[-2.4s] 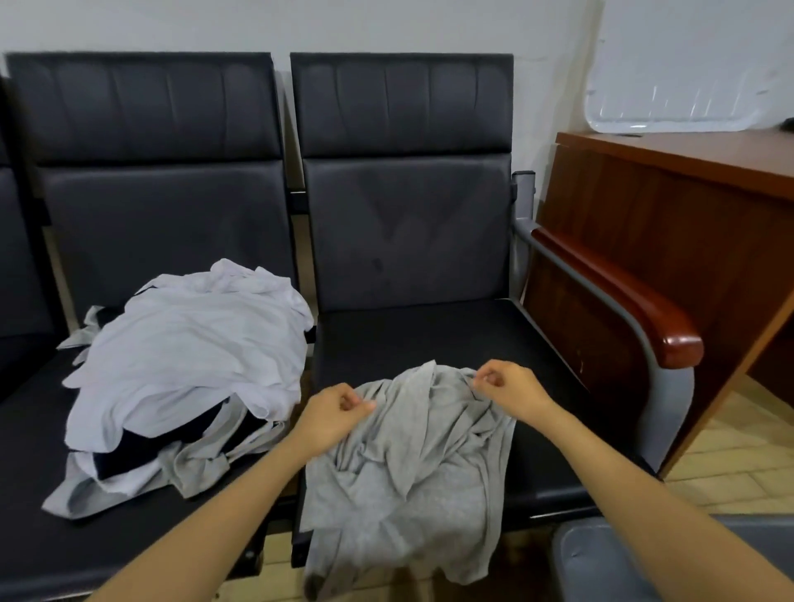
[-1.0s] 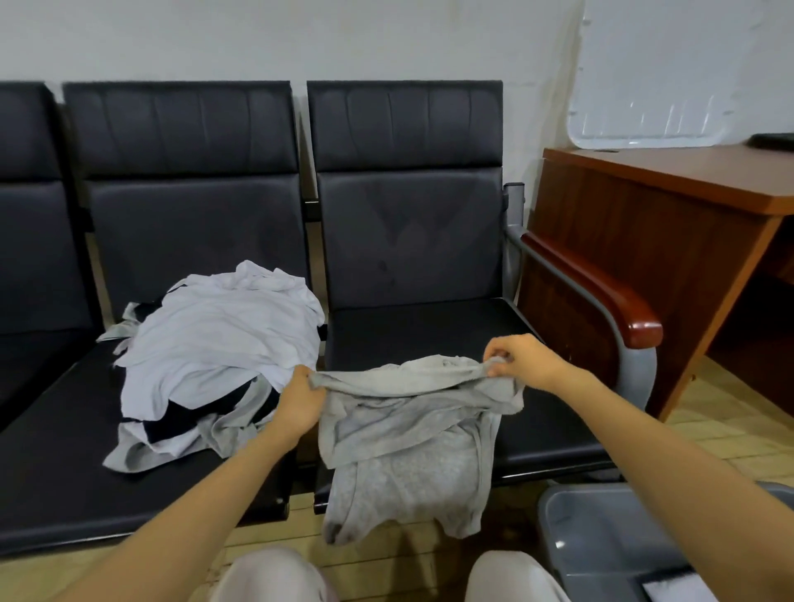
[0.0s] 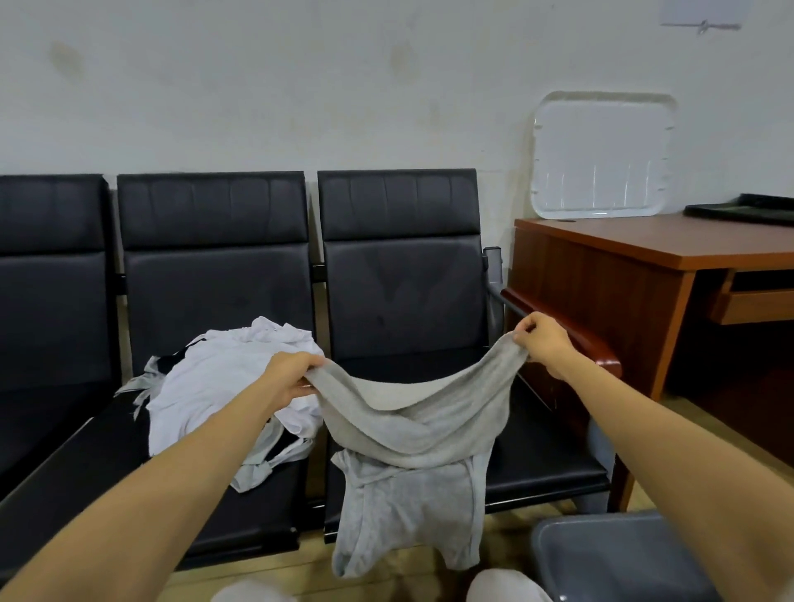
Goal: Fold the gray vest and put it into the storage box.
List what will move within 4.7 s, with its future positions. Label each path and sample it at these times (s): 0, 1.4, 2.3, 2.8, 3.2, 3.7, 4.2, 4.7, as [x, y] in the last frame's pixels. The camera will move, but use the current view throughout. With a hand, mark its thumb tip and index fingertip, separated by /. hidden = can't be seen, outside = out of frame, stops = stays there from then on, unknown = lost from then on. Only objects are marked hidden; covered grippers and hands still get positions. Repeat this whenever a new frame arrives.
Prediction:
gray vest: [416, 447] [410, 385] [418, 445] [412, 416] [415, 429] [418, 432] [422, 420] [420, 407]
left hand: [322, 362]/[321, 363] [339, 294]/[334, 290] [373, 375]/[373, 370] [364, 356]/[358, 356] [397, 387]/[386, 373] [411, 380]/[403, 366] [393, 393]/[386, 379] [411, 409]/[404, 399]
right hand: [517, 334]/[514, 333] [479, 290]/[486, 276] [459, 372]/[452, 368] [456, 330]/[454, 330] [436, 362]/[445, 354] [428, 392]/[437, 377] [446, 394]/[448, 385] [446, 386]/[453, 383]

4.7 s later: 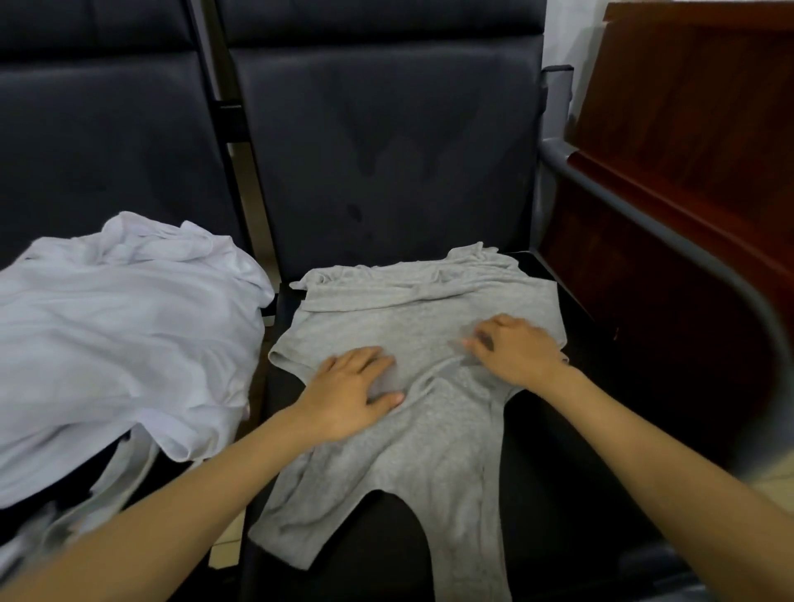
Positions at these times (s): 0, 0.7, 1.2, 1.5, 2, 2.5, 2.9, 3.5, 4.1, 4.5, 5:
gray vest: [422, 372] [421, 393] [426, 438] [419, 464] [408, 478] hidden outside [393, 408] [401, 425] [405, 439] [418, 451]
left hand: [405, 392]/[394, 357] [334, 487]/[313, 481] [296, 478]/[275, 497] [281, 600]/[307, 524] [269, 547]/[274, 541] unknown
right hand: [467, 336]/[476, 325] [484, 496]/[516, 491] [532, 479]/[544, 501] outside [558, 543]/[536, 514] unknown

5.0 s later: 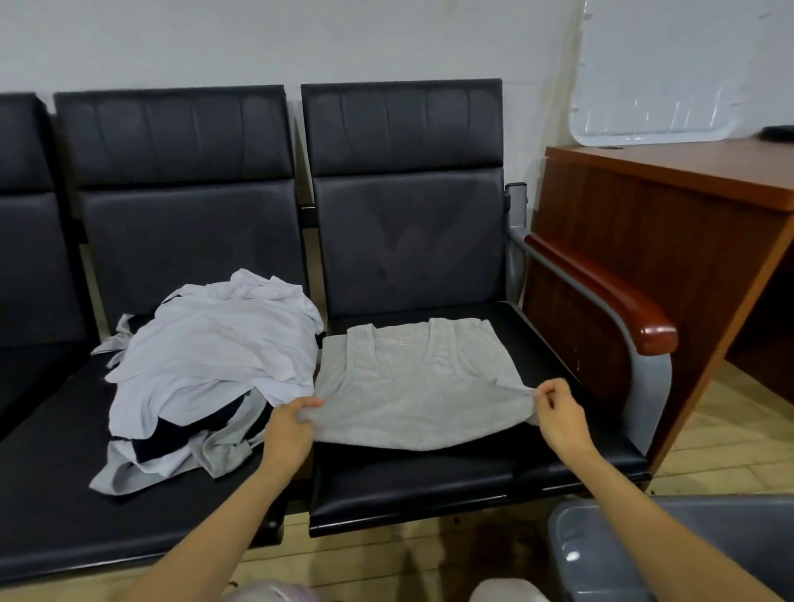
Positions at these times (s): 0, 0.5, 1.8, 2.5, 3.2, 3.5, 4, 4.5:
gray vest: [419, 387] [417, 391] [418, 393] [448, 392] [448, 392] [452, 390] [453, 391] [467, 395]
left hand: [304, 429]/[322, 410] [424, 445]/[431, 428] [491, 422]/[491, 413] [449, 437]/[427, 408] [348, 421]/[331, 415] [333, 422]/[342, 412] [354, 432]/[341, 442] [465, 413]/[452, 428]
right hand: [540, 392]/[538, 398] [526, 421]/[531, 425] [548, 414]/[549, 399] [503, 427]/[506, 394] [357, 375]/[354, 365] [341, 368]/[342, 357] [340, 364]/[345, 353] [415, 359]/[421, 341]

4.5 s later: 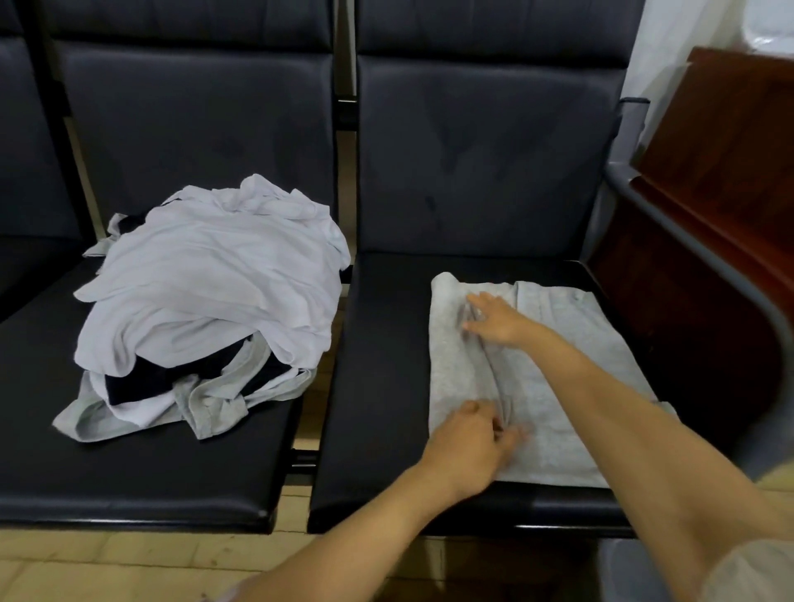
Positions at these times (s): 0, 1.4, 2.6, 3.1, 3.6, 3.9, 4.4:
gray vest: [527, 385] [467, 387] [434, 386] [433, 401] [444, 508] [429, 415] [430, 417]
left hand: [531, 420]/[506, 430] [603, 479]/[591, 464] [423, 448]/[417, 423] [368, 445]/[380, 434] [376, 398]/[388, 406] [373, 334]/[362, 308] [413, 377]/[404, 347]
right hand: [462, 323]/[471, 300] [522, 332]/[539, 310] [498, 471]/[484, 444] [520, 473]/[501, 448] [532, 422]/[519, 425] [490, 349]/[479, 337] [448, 374]/[447, 354]

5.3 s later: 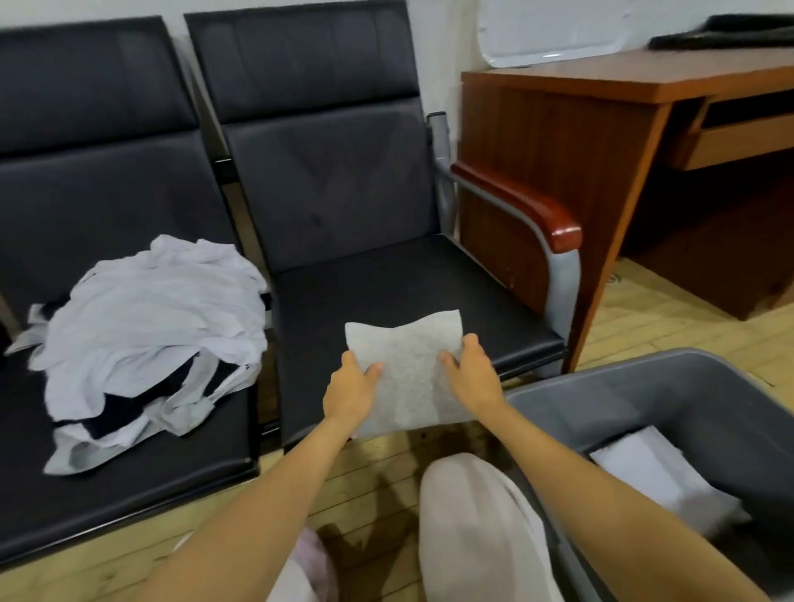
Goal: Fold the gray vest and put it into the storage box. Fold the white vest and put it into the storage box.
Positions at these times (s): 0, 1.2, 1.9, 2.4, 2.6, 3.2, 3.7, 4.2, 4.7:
gray vest: [407, 372] [646, 496] [663, 457] stops
white vest: [174, 298] [174, 298] [174, 298] [174, 298] [174, 298] [157, 294] [240, 300] [348, 332] [383, 341]
left hand: [379, 360]/[360, 366] [647, 448]/[654, 434] [538, 367]/[539, 354] [229, 355]/[225, 346] [159, 371]/[148, 355] [166, 373]/[139, 361] [244, 319]/[251, 330] [344, 341]/[346, 328] [355, 339]/[364, 331]
right hand: [444, 350]/[457, 351] [713, 498]/[731, 482] [588, 378]/[575, 358] [293, 338]/[279, 318] [235, 339]/[220, 321] [198, 280]/[202, 289] [354, 267]/[350, 278] [376, 352]/[386, 349] [405, 296]/[399, 289]

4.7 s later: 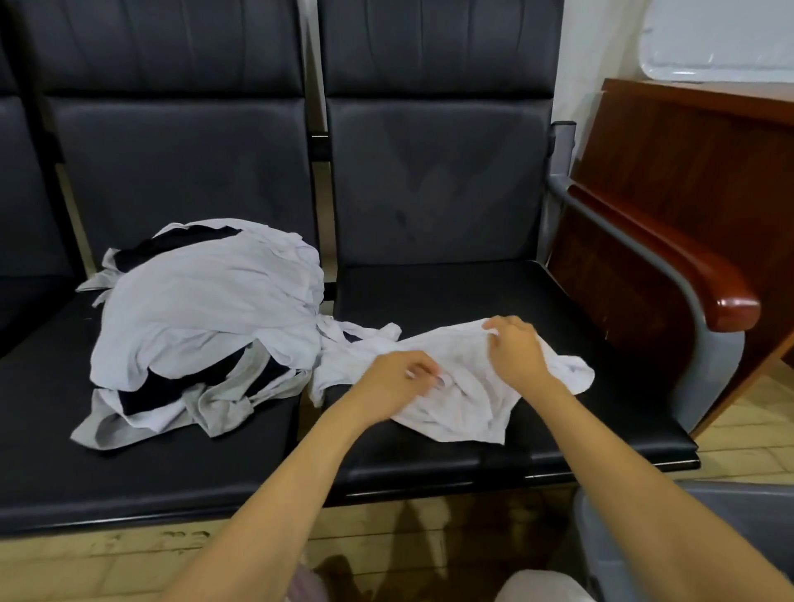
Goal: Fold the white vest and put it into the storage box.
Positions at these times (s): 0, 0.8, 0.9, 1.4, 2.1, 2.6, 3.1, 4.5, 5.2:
white vest: [453, 379] [464, 376] [462, 378] [450, 374] [456, 381] [435, 379] [450, 365] [460, 386] [488, 423]
left hand: [431, 380]/[442, 372] [448, 393]/[444, 379] [447, 409]/[455, 403] [391, 364]/[363, 364] [411, 367]/[401, 376] [344, 353]/[336, 350] [368, 365]/[364, 349] [386, 324]/[366, 322] [439, 450]/[424, 455]
right hand: [496, 335]/[487, 323] [531, 345]/[518, 321] [518, 344]/[502, 322] [449, 405]/[450, 403] [488, 348]/[480, 345] [441, 378]/[445, 356] [408, 356]/[424, 393] [535, 354]/[537, 356] [568, 370]/[553, 356]

